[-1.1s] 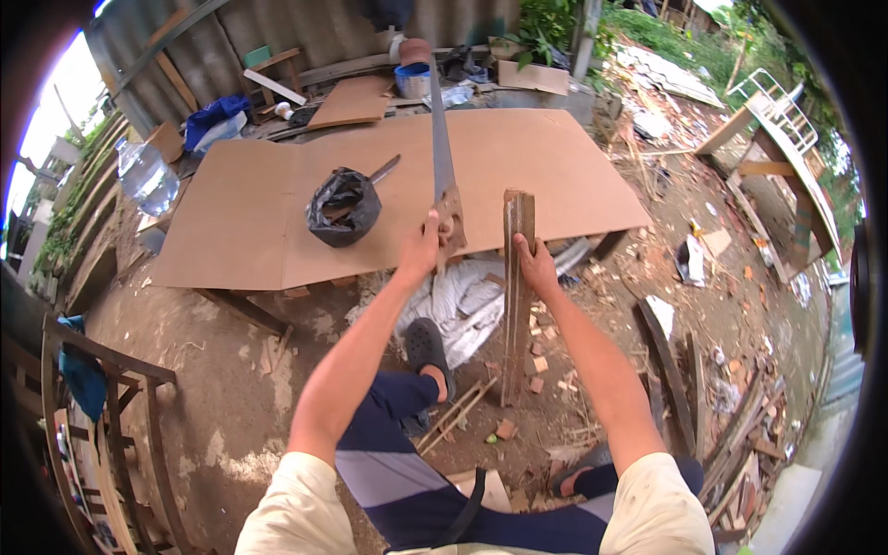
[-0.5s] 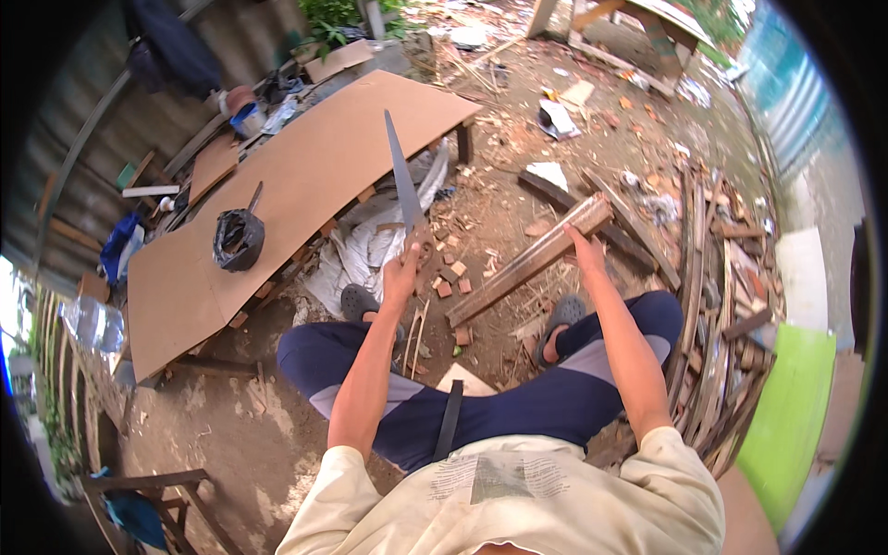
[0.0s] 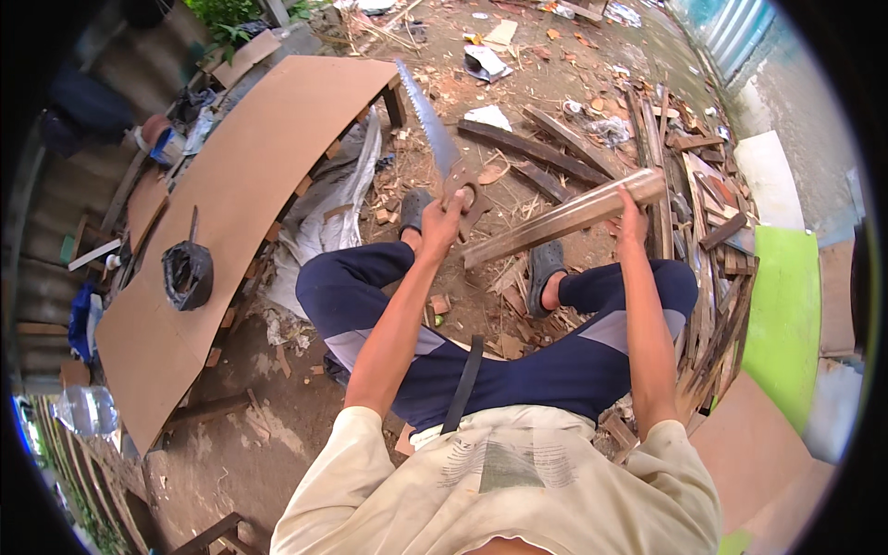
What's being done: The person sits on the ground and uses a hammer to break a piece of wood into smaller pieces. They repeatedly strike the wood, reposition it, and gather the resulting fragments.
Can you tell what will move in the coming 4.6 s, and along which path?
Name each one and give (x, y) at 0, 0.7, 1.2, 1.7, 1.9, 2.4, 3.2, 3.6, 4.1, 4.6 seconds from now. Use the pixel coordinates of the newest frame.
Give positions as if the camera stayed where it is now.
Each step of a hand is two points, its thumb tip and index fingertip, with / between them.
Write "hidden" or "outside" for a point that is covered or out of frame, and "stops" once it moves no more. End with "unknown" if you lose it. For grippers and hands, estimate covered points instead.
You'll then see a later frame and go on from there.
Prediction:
hand saw with wooden handle: (440, 144) (512, 165) (509, 166) (537, 211) (548, 226) (525, 229) (505, 207) (511, 213) (485, 224) (473, 198)
pale striped wooden beam: (566, 219) (600, 236) (596, 252) (547, 255) (545, 269) (524, 271) (524, 271) (524, 271) (517, 281) (535, 248)
short dark plank: (544, 183) (544, 183) (544, 183) (544, 183) (544, 183) (544, 183) (544, 183) (596, 183) (557, 241) (557, 241)
left hand: (463, 191)/(465, 205) (525, 200)/(524, 208) (517, 195)/(520, 203) (531, 238)/(519, 242) (531, 249)/(518, 251) (521, 256)/(508, 260) (505, 246)/(494, 247) (506, 247)/(496, 247) (480, 261)/(469, 262) (479, 237)/(473, 241)
right hand: (621, 185)/(623, 195) (639, 232)/(636, 242) (642, 252)/(629, 260) (598, 275)/(585, 283) (579, 301)/(579, 309) (637, 369)/(647, 373) (579, 226)/(584, 210) (551, 263)/(566, 250) (545, 313)/(561, 286) (561, 273)/(573, 251)

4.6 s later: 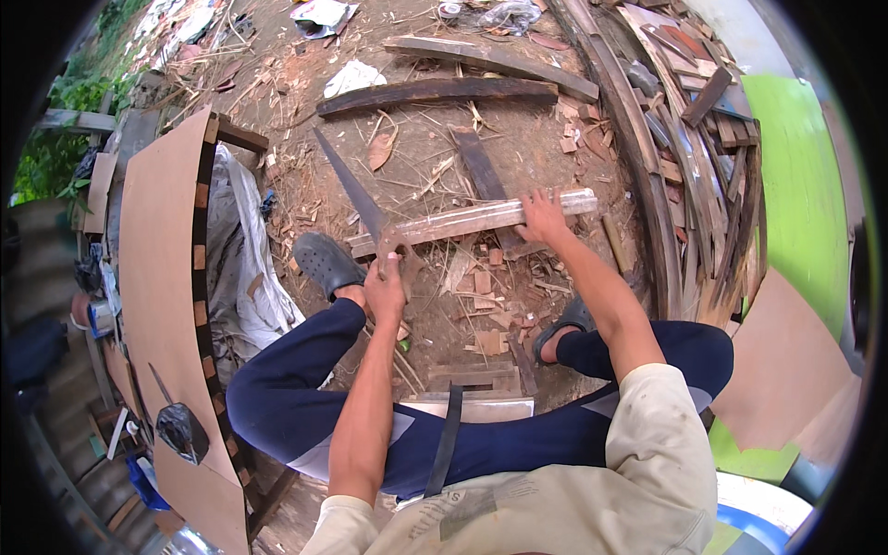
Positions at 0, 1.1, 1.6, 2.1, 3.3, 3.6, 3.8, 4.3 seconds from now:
hand saw with wooden handle: (366, 208) (388, 199) (385, 215) (390, 218) (406, 224) (411, 226) (404, 221) (357, 206)
pale striped wooden beam: (475, 219) (471, 254) (471, 254) (471, 254) (471, 254) (473, 259) (467, 260) (455, 279)
long dark wooden beam: (437, 92) (442, 91) (441, 107) (440, 114) (523, 154) stops
left hand: (394, 255)/(393, 255) (409, 266)/(404, 266) (407, 271)/(403, 271) (406, 280)/(397, 281) (421, 273)/(410, 272) (419, 281)/(411, 279) (416, 281)/(407, 281) (375, 266)/(373, 265)
right hand: (521, 229)/(526, 194) (525, 108)/(530, 78) (531, 129)/(531, 110) (522, 135)/(531, 116) (533, 229)/(548, 223) (486, 246)/(517, 242) (483, 240)/(516, 242) (465, 260)/(493, 257)

